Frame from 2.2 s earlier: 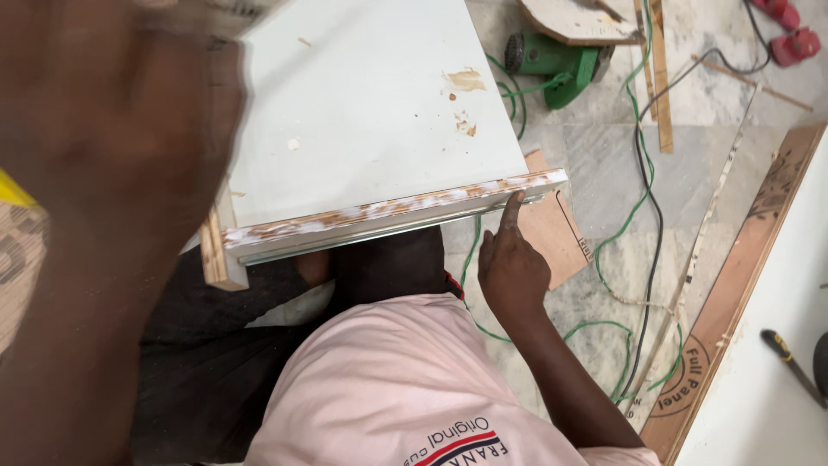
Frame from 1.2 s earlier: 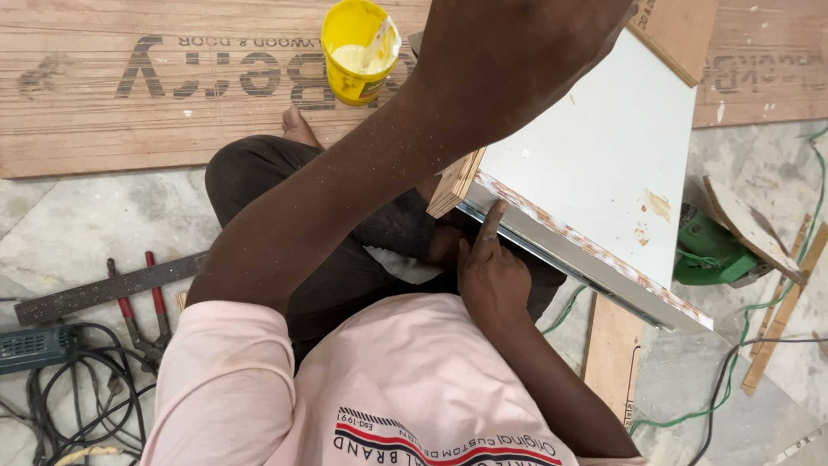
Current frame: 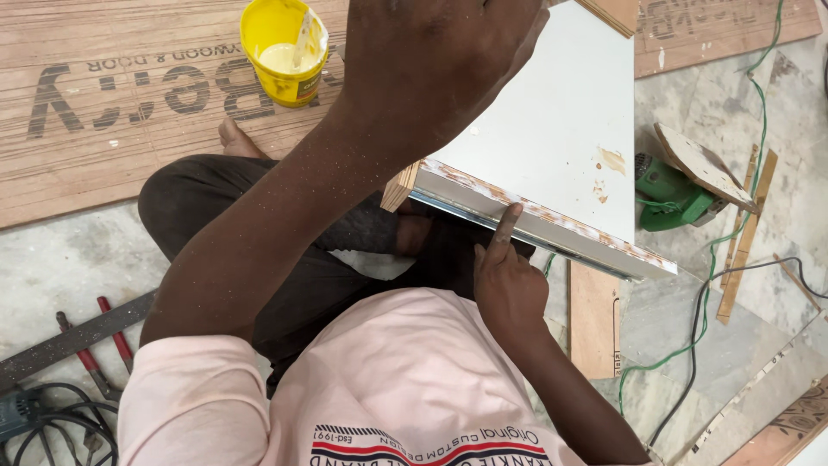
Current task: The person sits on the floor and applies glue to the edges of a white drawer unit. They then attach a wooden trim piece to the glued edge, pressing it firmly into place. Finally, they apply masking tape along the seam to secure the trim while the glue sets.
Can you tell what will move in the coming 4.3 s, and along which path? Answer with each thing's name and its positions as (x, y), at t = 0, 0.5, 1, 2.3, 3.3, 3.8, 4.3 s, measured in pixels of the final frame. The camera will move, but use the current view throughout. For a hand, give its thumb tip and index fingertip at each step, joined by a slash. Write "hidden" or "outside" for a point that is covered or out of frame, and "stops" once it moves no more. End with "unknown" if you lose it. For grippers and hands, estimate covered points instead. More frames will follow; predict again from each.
thin beige edge trim strip: hidden hidden (563, 1) (606, 28) outside outside hidden
left hand: outside/(503, 10) (519, 12)/(507, 3) (518, 12)/(502, 5) (530, 40)/(543, 14) (612, 5)/outside outside/(546, 3) (474, 139)/(513, 52)
right hand: (477, 249)/(519, 208) (465, 245)/(510, 212) (429, 222)/(468, 182) (487, 263)/(536, 227) (730, 145)/(776, 113) outside (783, 120)/(794, 105)

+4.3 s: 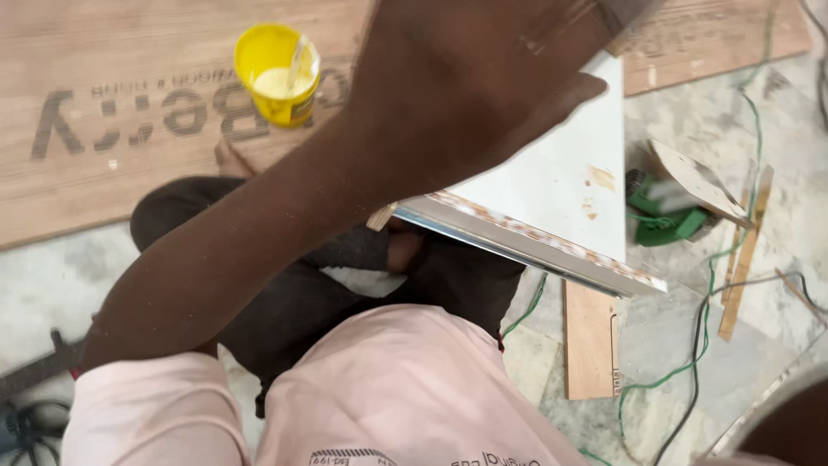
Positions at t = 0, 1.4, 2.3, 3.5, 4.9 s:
thin beige edge trim strip: hidden (487, 218) (482, 213) (473, 207) (478, 206)
left hand: (537, 91)/(587, 3) (408, 202)/(401, 180) (410, 202)/(401, 177) (411, 202)/(403, 179) (405, 203)/(409, 158)
right hand: (799, 101)/(809, 89) (520, 246)/(511, 213) (514, 245)/(502, 211) (449, 214)/(445, 194) (448, 213)/(444, 194)

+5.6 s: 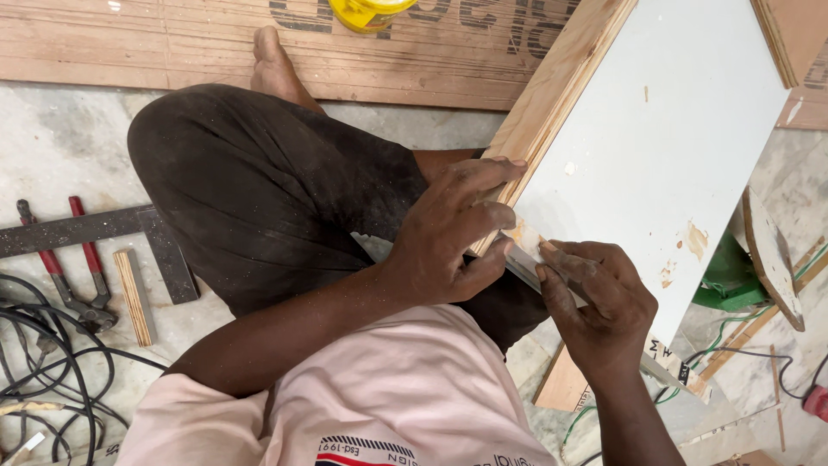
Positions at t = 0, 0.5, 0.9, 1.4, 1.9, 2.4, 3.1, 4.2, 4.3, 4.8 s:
thin beige edge trim strip: (595, 300) (597, 301) (595, 295) (585, 300) (582, 300) (608, 303) (606, 274) (577, 255) (576, 255) (598, 264)
left hand: (508, 242)/(509, 220) (503, 239)/(506, 231) (510, 240)/(500, 229) (520, 245)/(496, 184) (517, 238)/(503, 189) (538, 251)/(538, 205) (551, 255)/(572, 240) (570, 265)/(594, 264) stops
right hand: (543, 270)/(549, 248) (540, 269)/(548, 248) (538, 266)/(546, 246) (535, 269)/(542, 248) (534, 271)/(544, 250) (548, 266)/(556, 248) (623, 304)/(655, 304) (648, 335)/(663, 322) (647, 336)/(662, 323) (567, 306)/(613, 295)

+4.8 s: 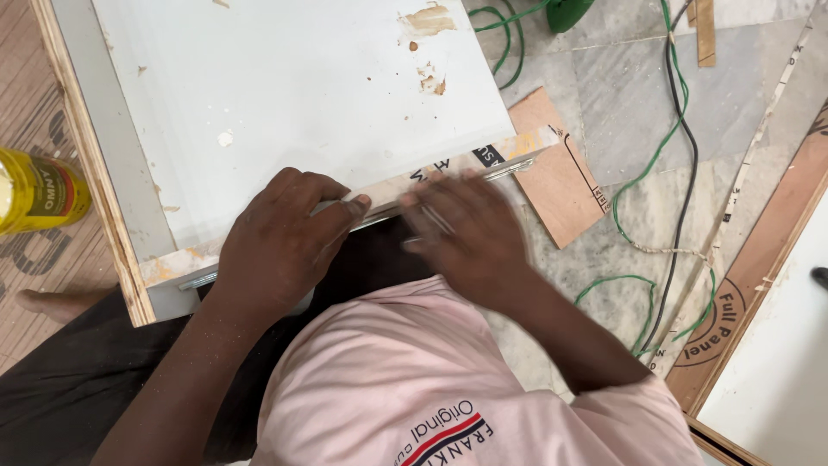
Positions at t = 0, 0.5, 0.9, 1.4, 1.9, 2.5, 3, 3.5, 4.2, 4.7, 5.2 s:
thin beige edge trim strip: (369, 195) (370, 195) (373, 192) (367, 192) (366, 195) (354, 207) (351, 209) (347, 208) (337, 203) (292, 211) (292, 211)
yellow glue tub: (39, 192) (39, 192) (39, 192) (39, 192) (39, 192) (39, 192) (39, 192) (39, 192) (39, 192) (39, 192) (51, 131)
left hand: (353, 223)/(363, 203) (354, 222)/(359, 206) (355, 221)/(360, 205) (352, 221)/(353, 207) (347, 234)/(353, 204) (448, 199)/(471, 169) (442, 201)/(473, 169) (441, 200)/(465, 169) (430, 186)/(459, 158) (288, 237)/(276, 171) (5, 159)/outside
right hand: (404, 241)/(407, 201) (448, 198)/(453, 168) (501, 177)/(511, 149) (539, 165)/(525, 143) (553, 168)/(563, 142) (512, 193)/(542, 153) (505, 201)/(521, 162) (520, 190)/(536, 156) (486, 203)/(478, 173) (430, 103)/(383, 88) (39, 28)/(20, 78)

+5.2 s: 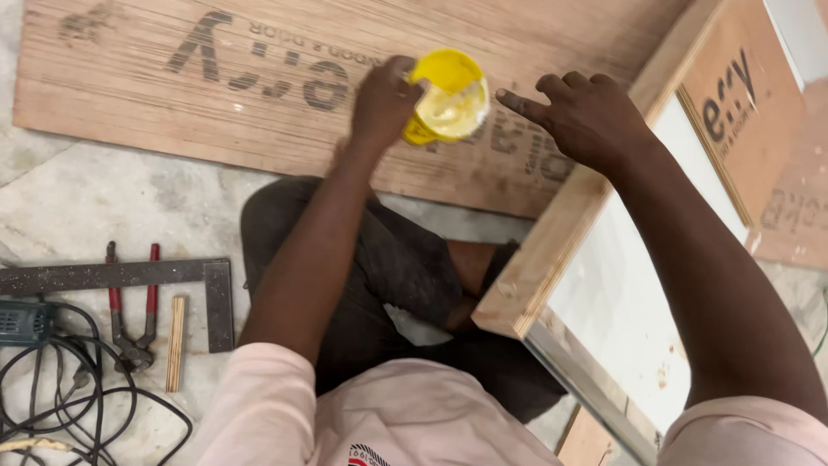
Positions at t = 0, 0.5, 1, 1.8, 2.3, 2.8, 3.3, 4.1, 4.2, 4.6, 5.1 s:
thin beige edge trim strip: (608, 395) (608, 395) (608, 395) (608, 395) (606, 317) (587, 297) (594, 302) (600, 307) (603, 310) (616, 317) (608, 311)
yellow glue tub: (445, 97) (451, 118) (455, 122) (454, 108) (454, 96) stops
left hand: (418, 83)/(410, 61) (422, 102)/(428, 77) (425, 105)/(429, 83) unknown
right hand: (554, 106)/(504, 94) (526, 90)/(480, 94) (537, 99)/(487, 103) (709, 264)/(734, 290) (609, 320)/(613, 320) (582, 309)/(590, 303) (566, 330)/(593, 314) (528, 311)/(557, 288) (520, 305)/(552, 282) (544, 343)/(601, 349) (521, 324)/(594, 335)

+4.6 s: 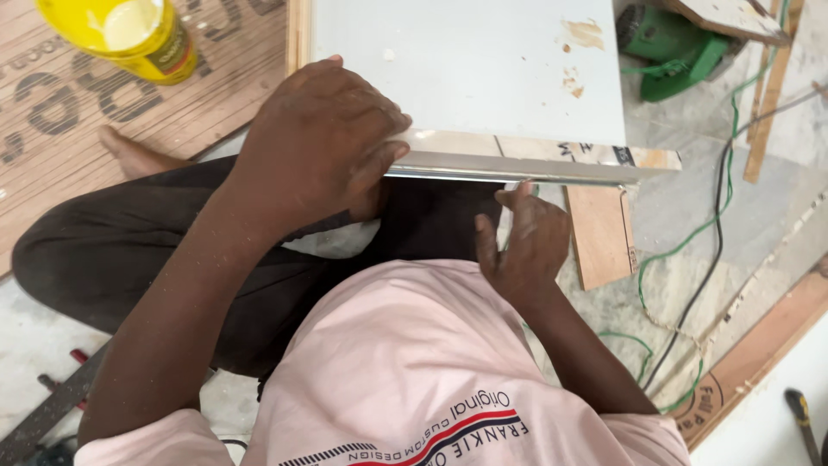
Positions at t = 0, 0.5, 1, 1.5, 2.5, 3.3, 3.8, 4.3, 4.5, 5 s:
thin beige edge trim strip: (479, 144) (489, 140) (484, 140) (483, 139) (494, 146) (503, 149) (493, 144) (439, 186) stops
yellow glue tub: (126, 34) (126, 34) (126, 34) (126, 34) (126, 34) (126, 34) (126, 34) (193, 19) (211, 15) (232, 28)
left hand: (407, 149)/(401, 126) (467, 163)/(465, 144) (465, 165)/(457, 146) (469, 169)/(457, 151) (476, 176)/(453, 162) (474, 169)/(459, 155) (468, 164)/(451, 151) unknown
right hand: (479, 213)/(520, 182) (450, 210)/(515, 170) (498, 203)/(571, 168) (479, 203)/(559, 166) (436, 225)/(501, 167) (548, 202)/(618, 174) (510, 211)/(562, 166) (486, 61)/(426, 43) outside outside

